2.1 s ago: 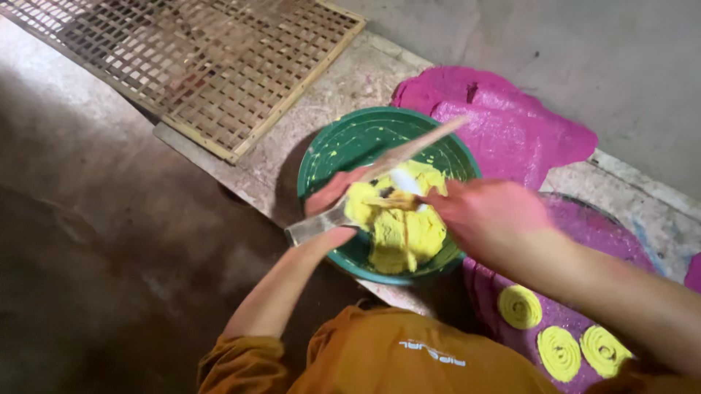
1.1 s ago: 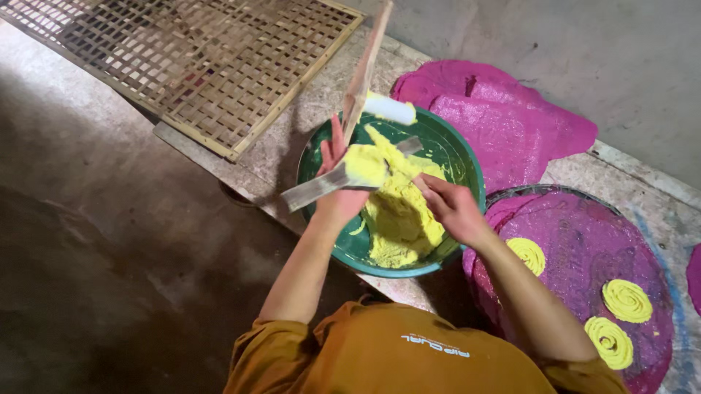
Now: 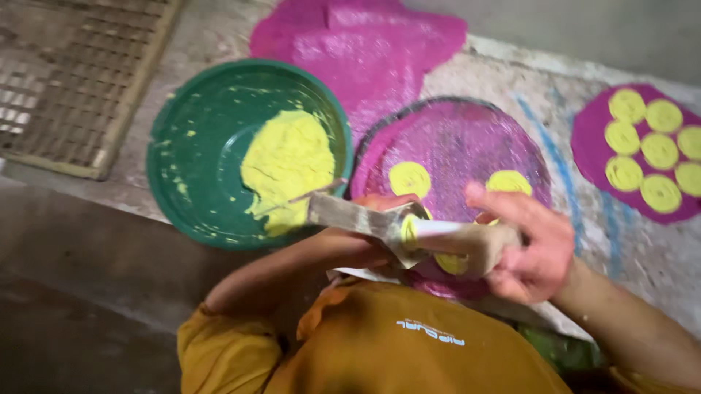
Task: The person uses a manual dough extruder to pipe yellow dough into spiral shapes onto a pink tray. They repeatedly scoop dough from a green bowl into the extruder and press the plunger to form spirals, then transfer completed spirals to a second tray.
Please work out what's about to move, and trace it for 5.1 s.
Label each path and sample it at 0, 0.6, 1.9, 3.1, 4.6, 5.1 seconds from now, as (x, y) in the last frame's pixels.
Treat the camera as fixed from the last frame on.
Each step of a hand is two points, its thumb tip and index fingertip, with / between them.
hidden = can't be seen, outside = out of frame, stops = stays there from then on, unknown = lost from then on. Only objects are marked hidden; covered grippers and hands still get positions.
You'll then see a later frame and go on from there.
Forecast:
wooden dough extruder: (427, 233) (509, 188) (493, 163) (493, 181) (548, 174) (541, 181)
left hand: (408, 250)/(424, 220) (476, 220)/(511, 160) (427, 99)/(439, 101) (420, 107)/(437, 110) (487, 86)/(525, 95) (477, 191)/(483, 174)
right hand: (489, 267)/(503, 252) (590, 220)/(507, 224) (534, 192)/(535, 223) (534, 207)/(523, 247) (591, 213)/(569, 235) (577, 212)/(554, 231)

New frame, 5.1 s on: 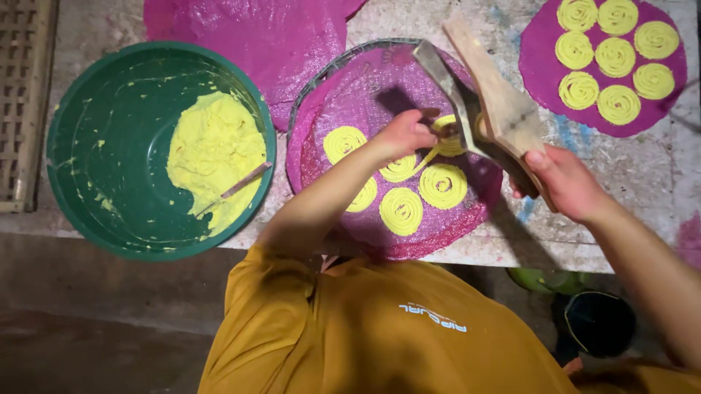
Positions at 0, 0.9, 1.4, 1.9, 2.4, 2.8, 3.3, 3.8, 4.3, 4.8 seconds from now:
wooden dough extruder: (493, 120) (556, 181) (565, 181) (569, 182) (568, 175) (550, 169) (552, 171) (484, 163) (386, 154) (382, 156)
left hand: (433, 139)/(439, 117) (378, 145)/(387, 142) (371, 152)/(383, 145) (345, 116)/(342, 99) (320, 132)/(301, 125) (345, 232)/(334, 214) (330, 203)/(351, 199) (330, 199)/(305, 163) (286, 99)/(309, 109) (270, 99)/(294, 109)
right hand: (532, 152)/(514, 174) (578, 237)/(521, 208) (584, 239)/(533, 204) (587, 242)/(535, 207) (583, 239)/(529, 201) (573, 223)/(514, 192) (571, 228)/(516, 194) (528, 202)/(483, 194) (426, 168)/(441, 177) (421, 171)/(433, 189)

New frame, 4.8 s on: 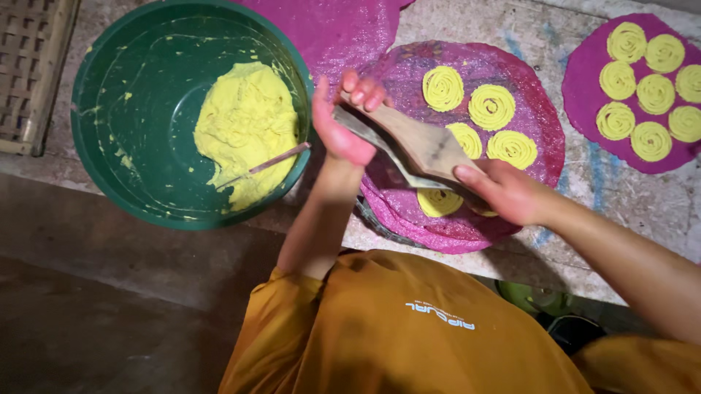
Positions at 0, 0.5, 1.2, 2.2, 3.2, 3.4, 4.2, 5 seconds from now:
wooden dough extruder: (425, 151) (421, 147) (436, 154) (455, 128) (410, 92) (424, 104) (470, 133) (510, 163)
left hand: (321, 77)/(345, 91) (309, 68)/(339, 83) (319, 76)/(350, 91) (354, 57)/(380, 69) (299, 7)/(337, 9) (366, 87)/(383, 83) (375, 193)/(374, 184) (359, 210)/(368, 196)
right hand: (461, 170)/(463, 190) (461, 169)/(457, 178) (478, 173)/(479, 191) (496, 147)/(505, 168) (450, 111)/(458, 132) (465, 124)/(459, 134) (507, 169)/(474, 174) (538, 216)/(491, 202)

